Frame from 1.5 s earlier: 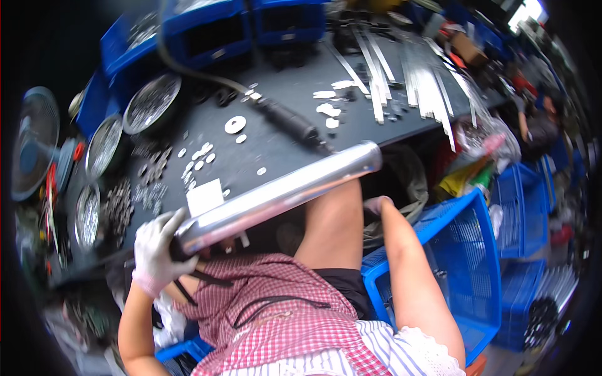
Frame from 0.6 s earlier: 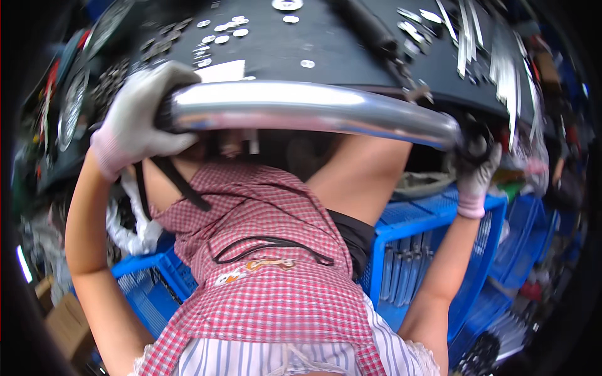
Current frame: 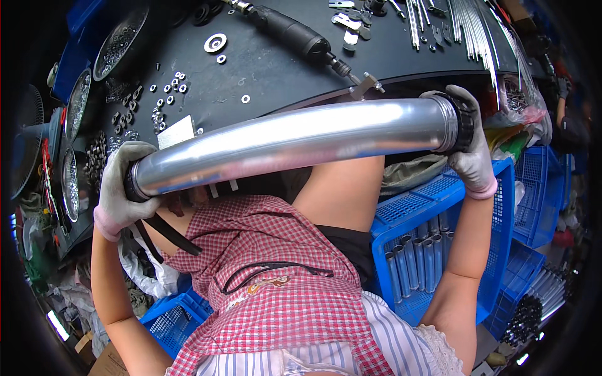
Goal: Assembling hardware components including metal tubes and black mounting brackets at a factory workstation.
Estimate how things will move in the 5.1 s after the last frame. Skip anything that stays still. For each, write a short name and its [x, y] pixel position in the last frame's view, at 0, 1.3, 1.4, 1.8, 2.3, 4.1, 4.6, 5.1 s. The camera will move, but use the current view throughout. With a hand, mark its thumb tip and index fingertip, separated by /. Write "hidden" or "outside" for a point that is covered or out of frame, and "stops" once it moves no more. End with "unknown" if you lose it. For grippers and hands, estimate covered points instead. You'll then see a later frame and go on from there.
aluminium tube caulking gun: [296, 138] [305, 174] [303, 163] [305, 168] [294, 158] [197, 171] [192, 205] [206, 207]
black threaded end cap: [461, 124] [474, 179] [473, 170] [477, 173] [463, 164] [467, 174] [466, 251] [370, 234]
left hand: [152, 197]/[145, 152] [143, 196]/[150, 149] [142, 196]/[149, 150] [142, 194]/[149, 148] [146, 196]/[152, 148] [130, 212]/[92, 182] [132, 225]/[101, 203] [139, 225]/[123, 201]
right hand: [451, 167]/[445, 85] [458, 244]/[459, 130] [484, 192]/[435, 121] [437, 181]/[460, 197] [434, 227]/[458, 116] [495, 174]/[450, 93] [418, 281]/[471, 171] [351, 254]/[354, 181]

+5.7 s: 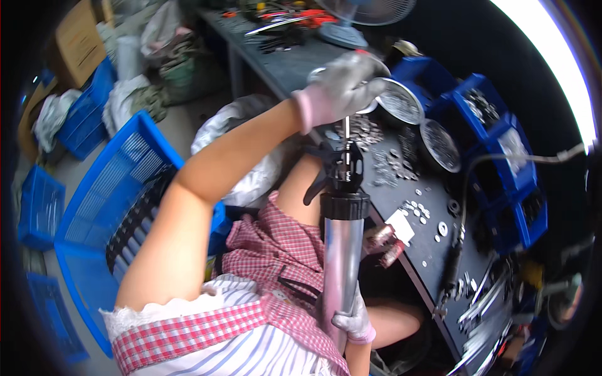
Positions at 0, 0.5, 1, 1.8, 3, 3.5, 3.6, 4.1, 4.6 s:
aluminium tube caulking gun: [342, 249] [307, 237] [277, 185] [125, 287] [134, 283] hidden hidden hidden hidden
left hand: [393, 90]/[388, 78] [267, 93]/[268, 119] [221, 147]/[181, 131] [118, 278]/[118, 280] [161, 284]/[158, 282] [251, 143]/[255, 140] [269, 142]/[271, 140] [273, 157]/[277, 154] [252, 152]/[255, 147]
right hand: [333, 320]/[343, 272] [334, 301]/[326, 272] [288, 235]/[288, 174] [343, 156]/[340, 150] [404, 201]/[404, 191] [366, 222]/[364, 209] [357, 234]/[355, 224] [352, 231]/[359, 221] [351, 225]/[355, 219]

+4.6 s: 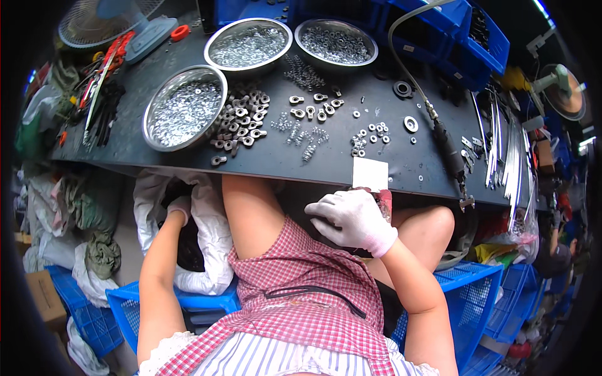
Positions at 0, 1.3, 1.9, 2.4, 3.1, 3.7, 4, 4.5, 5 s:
black trigger handle bracket: hidden [286, 189] [261, 209] [267, 212] [366, 191] [385, 192] [384, 192] [345, 188] [328, 177]
small coil spring: hidden hidden hidden [328, 138] [381, 210] [397, 212] [397, 213] [353, 219] [335, 210]
left hand: [191, 208]/[189, 200] [306, 260]/[247, 216] [260, 225]/[261, 209] [270, 232]/[267, 209] [371, 227]/[367, 201] [379, 223]/[387, 201] [383, 225]/[386, 202] [342, 222]/[349, 204] [324, 210]/[331, 192]
right hand: [318, 223]/[316, 213] [300, 234]/[301, 191] [343, 140]/[345, 135] [335, 141]/[343, 136] [382, 219]/[388, 202] [411, 222]/[397, 211] [411, 213]/[391, 206] [390, 224]/[388, 213] [464, 167]/[471, 166]

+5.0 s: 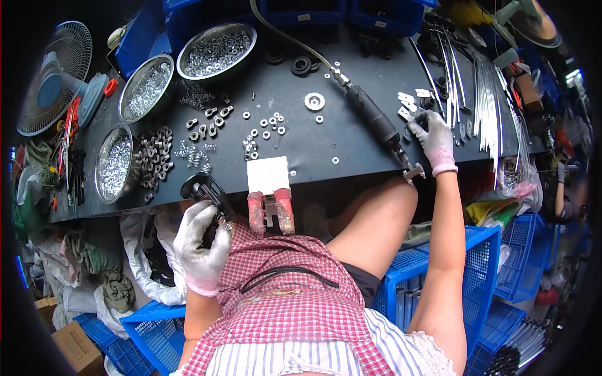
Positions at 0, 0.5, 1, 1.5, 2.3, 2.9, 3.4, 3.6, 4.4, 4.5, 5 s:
black trigger handle bracket: [209, 196] [215, 154] [200, 163] [199, 162] [215, 164] [210, 161] [204, 163] [203, 162] [192, 235] [181, 236] [167, 230]
small coil spring: [225, 224] [233, 177] [216, 186] [218, 185] [234, 191] [231, 188] [219, 185] [221, 187] hidden hidden hidden
flat metal release plate: [414, 120] [361, 149] [239, 219] [242, 191] [253, 204] [243, 208] [238, 223] [242, 215] [207, 252] [194, 250] [177, 243]
teardrop-shaped metal push plate: hidden hidden hidden hidden hidden hidden hidden hidden [204, 127] [204, 127] [219, 118]
left hand: [215, 225]/[215, 208] [225, 190]/[222, 172] [213, 194]/[206, 181] [215, 198]/[207, 181] [224, 204]/[219, 184] [221, 204]/[216, 182] [216, 202]/[212, 183] [216, 201]/[212, 182] [221, 275]/[195, 240] [208, 273]/[182, 244] [184, 259]/[176, 236]
right hand: [410, 124]/[421, 121] [368, 155]/[366, 161] [239, 217]/[240, 211] [246, 185]/[236, 169] [238, 186]/[237, 184] [233, 190]/[231, 186] [219, 222]/[242, 132] [217, 213]/[234, 142] [231, 144]/[228, 127] [235, 122]/[233, 111] [231, 125]/[236, 105]

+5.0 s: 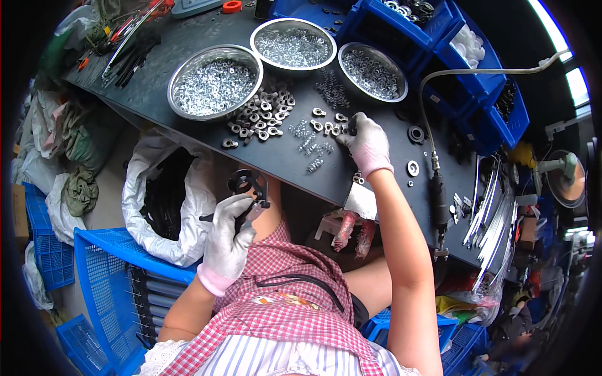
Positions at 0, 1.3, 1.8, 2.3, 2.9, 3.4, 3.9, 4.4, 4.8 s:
black trigger handle bracket: [250, 193] [350, 216] [382, 221] [378, 218] [297, 190] [295, 191] [356, 186] [346, 204] [378, 209]
flat metal release plate: [254, 212] hidden hidden hidden hidden hidden hidden [315, 196] [353, 197]
teardrop-shaped metal push plate: [346, 128] [377, 211] hidden hidden hidden hidden hidden hidden [396, 217]
long steel rod: hidden hidden hidden hidden hidden [496, 262] [506, 239] [424, 213] [419, 237]
left hand: [260, 235]/[248, 203] [320, 243]/[350, 238] [353, 248]/[414, 237] [352, 245]/[382, 224] [276, 217]/[306, 180] [276, 213]/[301, 181] [338, 224]/[363, 168] [301, 218]/[354, 186] [327, 205]/[376, 197]
right hand: [341, 138]/[356, 125] [376, 204]/[374, 196] [393, 229]/[397, 224] [385, 228]/[391, 224] [481, 274]/[483, 273] [475, 287]/[468, 285] [464, 283]/[472, 263] [440, 272]/[448, 256] [445, 269]/[452, 257]

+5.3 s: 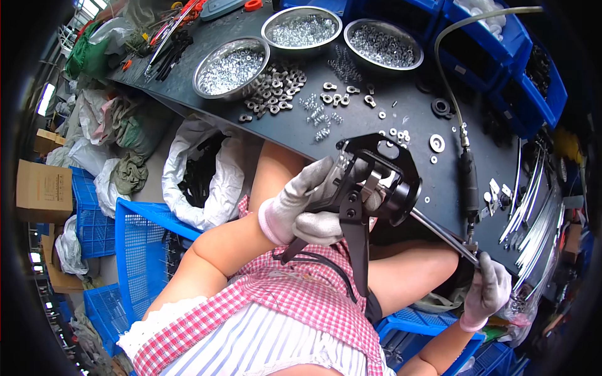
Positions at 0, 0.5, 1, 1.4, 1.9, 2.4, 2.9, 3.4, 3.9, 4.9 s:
black trigger handle bracket: [369, 183] [375, 198] [374, 209] [376, 210] [377, 213] [371, 209] [359, 214] [352, 215] [439, 332] [339, 229]
flat metal release plate: [337, 171] [345, 184] [342, 197] [348, 196] [350, 198] [347, 193] hidden hidden hidden hidden
teardrop-shaped metal push plate: [373, 182] [380, 202] [380, 209] [380, 212] [378, 214] [376, 209] [363, 214] [349, 219] hidden hidden
long steel rod: [444, 237] [447, 249] [432, 253] [434, 253] [432, 252] [421, 245] [330, 194] [307, 193] [350, 224] hidden
left hand: [310, 147]/[358, 145] [320, 162]/[377, 183] [335, 175]/[379, 197] [342, 176]/[381, 201] [342, 173]/[382, 208] [346, 174]/[380, 203] [332, 183]/[364, 203] [302, 195]/[346, 215] [422, 300]/[435, 323] [341, 237]/[346, 189]
right hand: [476, 268]/[483, 253] [481, 280]/[487, 263] [454, 278]/[453, 259] [465, 282]/[462, 261] [467, 278]/[466, 259] [449, 273]/[445, 251] [437, 265]/[438, 254] [419, 250]/[414, 250] [471, 331]/[474, 309] [350, 201]/[356, 215]

